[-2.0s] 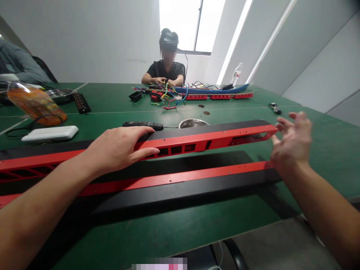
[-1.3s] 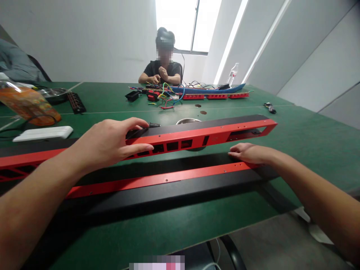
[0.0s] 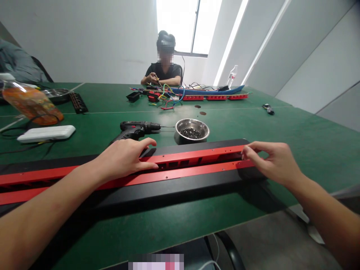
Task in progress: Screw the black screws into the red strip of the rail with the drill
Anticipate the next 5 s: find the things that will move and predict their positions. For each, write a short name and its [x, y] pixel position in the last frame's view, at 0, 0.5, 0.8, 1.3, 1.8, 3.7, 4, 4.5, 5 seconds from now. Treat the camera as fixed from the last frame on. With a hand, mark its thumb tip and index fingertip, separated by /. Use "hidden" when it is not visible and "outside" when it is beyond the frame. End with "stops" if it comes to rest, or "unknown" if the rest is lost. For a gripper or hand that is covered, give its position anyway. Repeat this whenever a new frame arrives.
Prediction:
long red and black rail: [151, 157] [118, 187] stops
black cordless drill: [133, 130] [133, 130] [133, 130] [133, 130] [133, 130] [53, 141] [108, 107] [106, 110] [39, 130]
left hand: [159, 166]/[155, 146] [154, 152]/[154, 144] [154, 174]/[161, 155] [156, 193]/[165, 160] [137, 143]/[121, 138] [60, 156]/[75, 142] [116, 139]/[91, 111] [105, 131]/[92, 114] [75, 139]/[77, 122]
right hand: [243, 151]/[244, 157] [230, 142]/[226, 142] [222, 146]/[221, 152] [216, 194]/[207, 153] [214, 190]/[213, 146] [212, 137]/[215, 143] [210, 137]/[212, 132] [211, 129]/[212, 128] [196, 132]/[196, 132]

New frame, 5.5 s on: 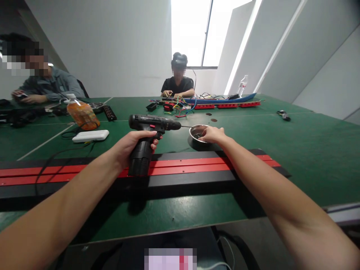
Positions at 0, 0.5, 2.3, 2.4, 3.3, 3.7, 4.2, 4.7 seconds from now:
black cordless drill: [146, 133] [155, 145] hidden [113, 250] [142, 130] [147, 140] stops
left hand: [157, 135]/[161, 137] [161, 147]/[166, 150] unknown
right hand: [199, 140]/[202, 139] [200, 135]/[203, 137] [196, 132]/[197, 134] [197, 132]/[197, 133] [193, 132]/[193, 131] [194, 128]/[194, 130] [193, 130]/[193, 134] [193, 128]/[193, 135]

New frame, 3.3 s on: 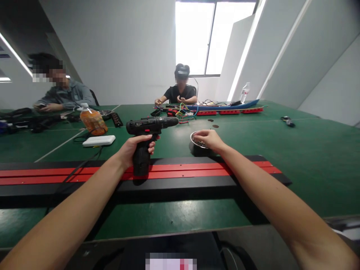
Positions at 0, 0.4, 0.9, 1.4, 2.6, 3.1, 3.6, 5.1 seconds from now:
black cordless drill: [145, 135] [149, 145] [148, 146] [148, 146] [148, 146] [131, 130] [162, 120] [135, 122]
small black screw: hidden [192, 137] [192, 136] [191, 136] [191, 137] [181, 161] [182, 167] hidden
left hand: [152, 138]/[158, 138] [157, 149]/[161, 150] [158, 149]/[161, 151] [156, 149]/[161, 151] [157, 150]/[162, 151] [124, 137]/[132, 127] [155, 127]/[157, 117] [143, 130]/[141, 126]
right hand: [193, 138]/[193, 137] [195, 134]/[195, 135] [193, 135]/[193, 139] [193, 134]/[193, 140] [192, 134]/[193, 141] [199, 140]/[201, 141] [202, 142]/[202, 143] [202, 147]/[202, 147]

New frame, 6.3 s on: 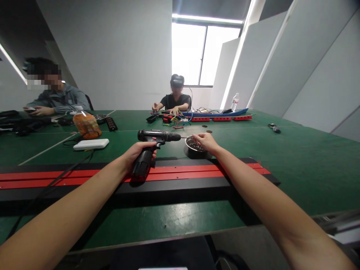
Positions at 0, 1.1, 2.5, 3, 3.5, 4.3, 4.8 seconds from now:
black cordless drill: [151, 144] [151, 143] hidden hidden [159, 120] hidden hidden
small black screw: [192, 137] [191, 137] hidden hidden [179, 175] hidden hidden
right hand: [192, 135]/[193, 142] [192, 135]/[191, 140] [197, 150]/[197, 150] stops

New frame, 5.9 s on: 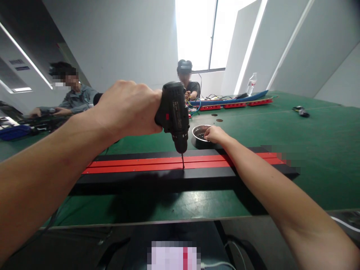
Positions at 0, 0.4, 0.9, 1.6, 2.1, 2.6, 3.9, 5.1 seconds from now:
black cordless drill: [171, 113] [166, 113] [138, 126] [156, 137] [160, 142] [157, 141] [156, 141] [132, 131]
small black screw: hidden hidden hidden hidden hidden [197, 130] [196, 131] [181, 156]
left hand: [166, 123]/[157, 111] [164, 126]/[156, 109] [140, 139]/[140, 132] [163, 138]/[164, 143] [167, 145]/[167, 151] [164, 144]/[164, 149] [164, 145]/[164, 148] [129, 135]/[129, 127]
right hand: [206, 139]/[205, 140] [207, 139]/[205, 140] [201, 140]/[203, 137] [201, 142]/[202, 141] [201, 133]/[205, 138] [198, 130]/[199, 132] [198, 129]/[197, 133] [197, 134]/[197, 137]

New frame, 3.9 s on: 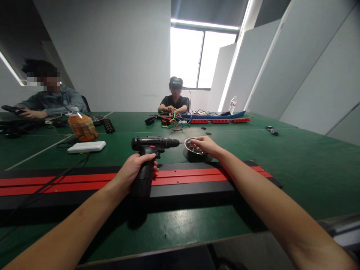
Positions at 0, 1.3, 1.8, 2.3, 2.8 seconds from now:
black cordless drill: [148, 151] [122, 140] [130, 134] [148, 128] [166, 122]
small black screw: [188, 143] [175, 169] [177, 170] stops
left hand: [157, 156]/[156, 160] [119, 144]/[119, 135] [126, 141]/[124, 132] unknown
right hand: [190, 141]/[190, 145] [189, 146]/[189, 148] [196, 148]/[196, 148] [198, 145]/[200, 146] [199, 137]/[200, 142]

